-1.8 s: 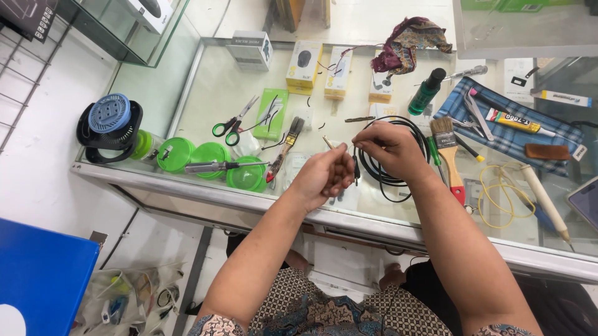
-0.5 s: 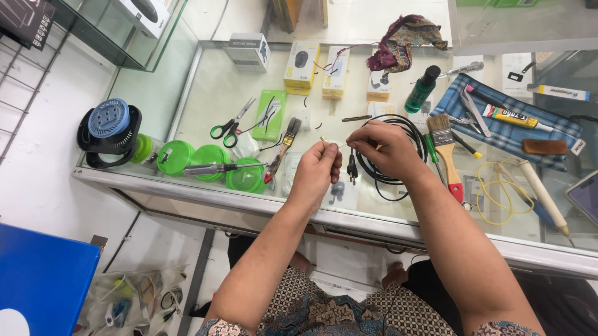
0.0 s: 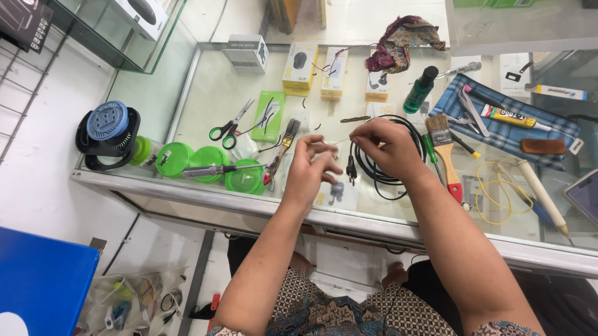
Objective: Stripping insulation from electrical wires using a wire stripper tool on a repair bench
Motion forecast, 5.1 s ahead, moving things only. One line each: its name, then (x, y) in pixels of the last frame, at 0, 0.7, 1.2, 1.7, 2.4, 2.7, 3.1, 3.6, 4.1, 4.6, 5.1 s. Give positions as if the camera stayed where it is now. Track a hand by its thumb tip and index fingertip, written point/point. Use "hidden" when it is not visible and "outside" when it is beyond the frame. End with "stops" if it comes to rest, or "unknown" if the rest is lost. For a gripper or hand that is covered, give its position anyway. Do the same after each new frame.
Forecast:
short thin wire: (342, 141) (351, 127) stops
left hand: (329, 153)/(324, 144) (341, 122)/(346, 134) (333, 117)/(339, 135) (339, 119)/(340, 140) (344, 131)/(340, 122) (336, 113)/(341, 143) (338, 124)/(342, 135) (333, 117)/(340, 125) (338, 123)/(342, 138) (339, 132)/(339, 118) (341, 124)/(344, 136)
right hand: (354, 136)/(352, 135) (360, 123)/(356, 124) (365, 121)/(362, 121) (357, 124)/(354, 125) (362, 124)/(360, 123) (359, 125)/(359, 125) (359, 127)/(357, 126) (363, 123)/(360, 121) (358, 126)/(355, 125) stops

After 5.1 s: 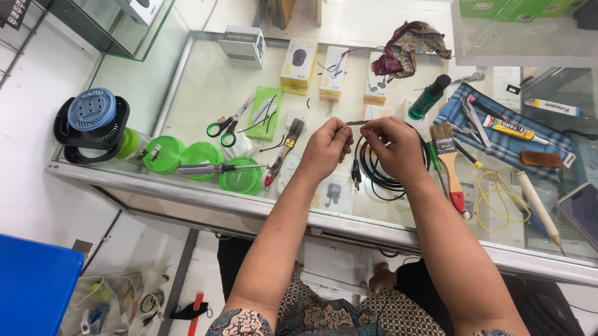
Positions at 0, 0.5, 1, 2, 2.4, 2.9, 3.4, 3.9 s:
short thin wire: (356, 129) (362, 118) (382, 121) (356, 137) (359, 140) stops
left hand: (348, 127)/(351, 139) (341, 136)/(341, 118) (357, 132)/(357, 110) (354, 133)/(354, 128) (355, 141)/(357, 134) (354, 145)/(361, 133) (351, 136)/(354, 135) (359, 137)/(357, 131)
right hand: (365, 130)/(364, 128) (377, 129)/(382, 95) (378, 128)/(381, 109) (363, 142)/(356, 146) (363, 147)/(359, 150) (367, 147)/(361, 149) (362, 148)/(358, 150) (370, 146)/(361, 115)

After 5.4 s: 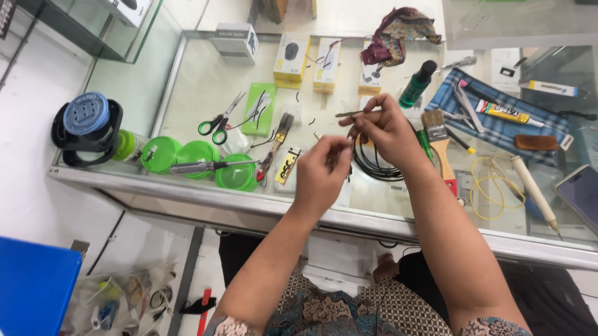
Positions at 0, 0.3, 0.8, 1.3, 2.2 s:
short thin wire: (353, 133) (352, 124) (353, 122) (351, 123) (353, 119)
left hand: (346, 150)/(348, 146) (347, 124)/(342, 121) (351, 121)/(347, 119) (350, 123)/(348, 113) (337, 117)/(342, 117)
right hand: (359, 127)/(368, 114) (353, 126)/(366, 114) (362, 121)/(353, 125) (353, 127)/(353, 136) (360, 123)/(357, 112)

